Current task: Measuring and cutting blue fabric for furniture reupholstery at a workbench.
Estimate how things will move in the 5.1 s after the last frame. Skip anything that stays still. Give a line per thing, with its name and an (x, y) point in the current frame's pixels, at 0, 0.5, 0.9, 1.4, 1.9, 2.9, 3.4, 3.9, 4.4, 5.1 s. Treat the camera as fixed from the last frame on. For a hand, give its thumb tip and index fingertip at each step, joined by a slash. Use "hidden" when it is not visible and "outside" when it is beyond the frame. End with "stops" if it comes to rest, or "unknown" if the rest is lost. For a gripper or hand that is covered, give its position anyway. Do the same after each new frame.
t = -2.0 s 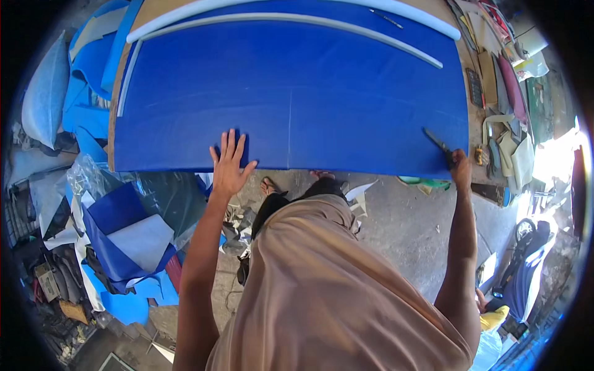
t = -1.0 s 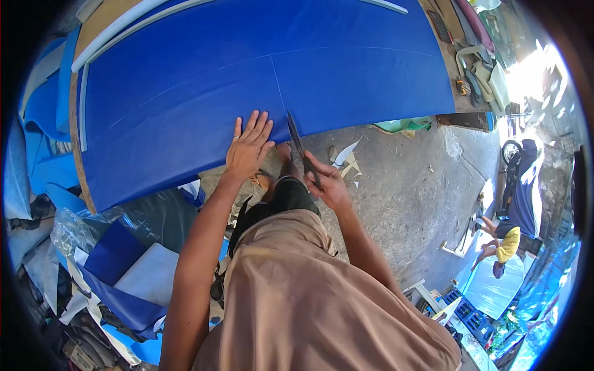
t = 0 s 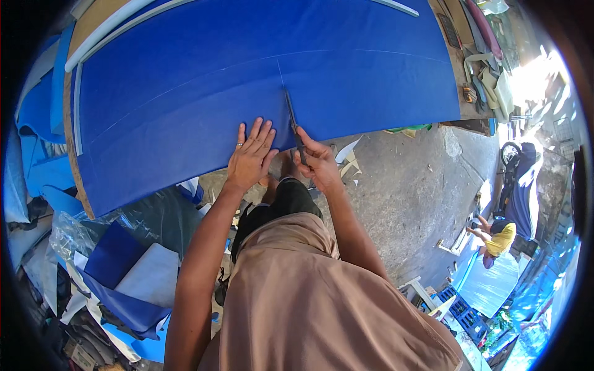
black scissors: (293, 125) (289, 104) (287, 100) (287, 98) (270, 122) (113, 202) (111, 195) (106, 177) (102, 171) (143, 214)
right hand: (297, 153)/(296, 126) (293, 134)/(293, 110) (292, 129)/(291, 105) (294, 128)/(293, 102) (285, 164)/(277, 131) (118, 226)/(118, 206) (114, 219)/(115, 198) (110, 203)/(111, 181) (105, 193)/(106, 172) (154, 240)/(147, 217)

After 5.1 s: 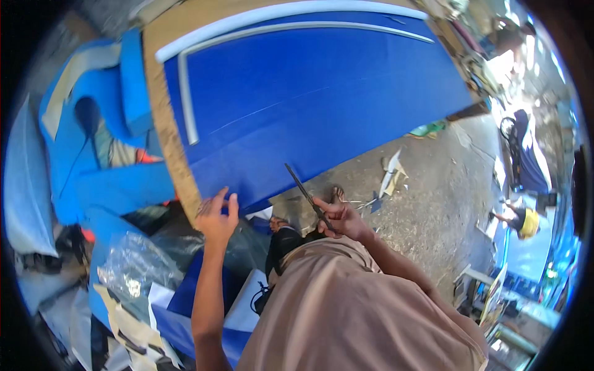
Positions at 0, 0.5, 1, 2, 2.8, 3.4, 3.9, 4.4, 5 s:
black scissors: (308, 197) (428, 187) (459, 154) (466, 71) (462, 70) (460, 68) (459, 68) (459, 69) (452, 71)
left hand: (234, 196)/(230, 188) (551, 256)/(555, 258) (559, 165)/(559, 164) (457, 88)/(453, 90) (459, 90)/(453, 85) (461, 95)/(453, 81) unknown
right hand: (325, 222)/(314, 199) (426, 214)/(428, 193) (458, 174)/(459, 161) (476, 75)/(468, 72) (470, 71)/(462, 70) (469, 68)/(460, 68) (468, 69)/(459, 68) (469, 69)/(459, 69) (463, 71)/(453, 70)

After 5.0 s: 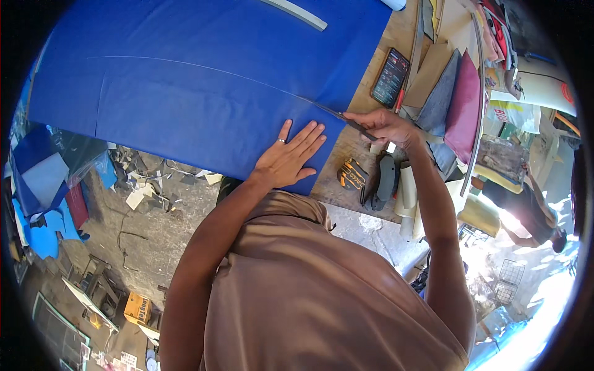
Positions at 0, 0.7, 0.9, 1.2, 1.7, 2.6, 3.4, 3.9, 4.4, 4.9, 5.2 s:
black scissors: (342, 117) (314, 101) (298, 95) (280, 88) (242, 74) (185, 60) (156, 56) (144, 55) (123, 54) (105, 54) (98, 54)
right hand: (368, 139)/(346, 117) (348, 123)/(321, 103) (331, 115)/(303, 96) (313, 105)/(286, 88) (270, 87)/(247, 73) (203, 67)/(189, 59) (170, 64)/(163, 55) (158, 58)/(149, 53) (139, 57)/(132, 51) (113, 56)/(112, 51) (102, 57)/(102, 51)

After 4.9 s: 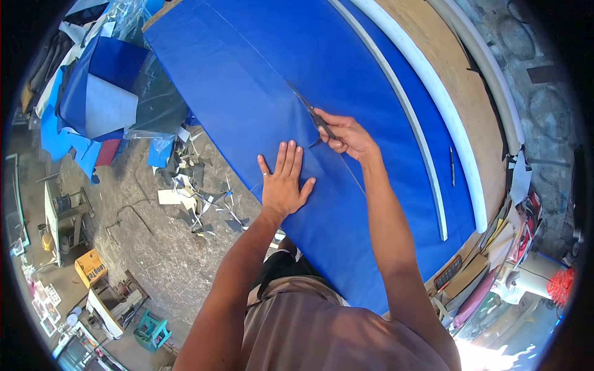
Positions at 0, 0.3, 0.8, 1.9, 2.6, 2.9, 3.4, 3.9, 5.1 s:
black scissors: (311, 111) (303, 100) (282, 75) (257, 49) (235, 25) (233, 23) (222, 14) (218, 11) (371, 114)
left hand: (313, 179)/(299, 148) (313, 178)/(299, 149) (314, 183)/(301, 152) (240, 100)/(225, 76) (240, 102)/(225, 77) unknown
right hand: (324, 132)/(316, 114) (311, 117)/(304, 100) (294, 92)/(287, 78) (270, 66)/(266, 56) (241, 34)/(240, 31) (236, 30)/(236, 27) (226, 21)/(226, 18) (218, 16)/(219, 13) (374, 152)/(374, 137)

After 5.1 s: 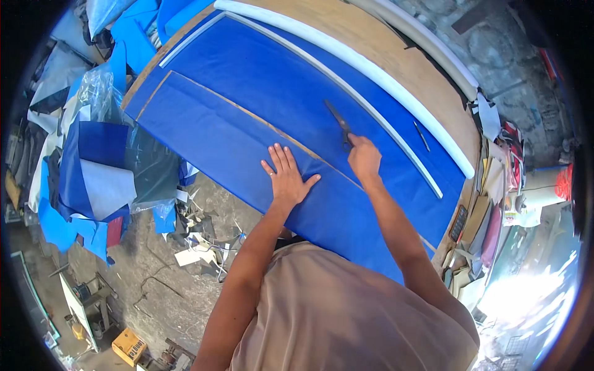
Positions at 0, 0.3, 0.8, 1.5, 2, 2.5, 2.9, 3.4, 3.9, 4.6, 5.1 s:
cut blue fabric panels: (269, 176) (291, 192) (287, 231) outside (193, 365) (108, 294) (49, 184) (99, 167) (94, 162) (91, 170) (91, 170)
left hand: (311, 170)/(287, 148) (309, 177)/(301, 158) (280, 278)/(284, 258) outside outside (71, 317)/(68, 311) unknown
right hand: (354, 152)/(349, 140) (329, 190)/(329, 177) (303, 248)/(296, 233) outside (171, 361)/(165, 363) (73, 267)/(54, 240) (114, 173)/(118, 147) (190, 203)/(198, 192) (184, 219)/(189, 210) (305, 190)/(310, 186) (335, 137)/(344, 128)

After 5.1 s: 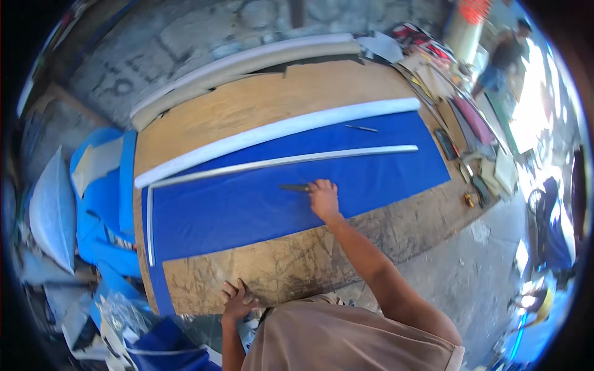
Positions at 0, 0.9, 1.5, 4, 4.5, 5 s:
black scissors: (303, 188) (330, 240) (301, 231) hidden hidden (262, 209)
long blue fabric strip: (162, 297) (170, 310) (182, 310) (218, 279) (243, 226) (262, 257)
left hand: (258, 300)/(236, 282) (184, 307)/(181, 304) (189, 309)/(179, 307) unknown
right hand: (312, 197)/(311, 186) (344, 249)/(341, 237) (316, 234)/(308, 226) (458, 300)/(458, 275) (222, 252)/(228, 238) (341, 264)/(349, 256)

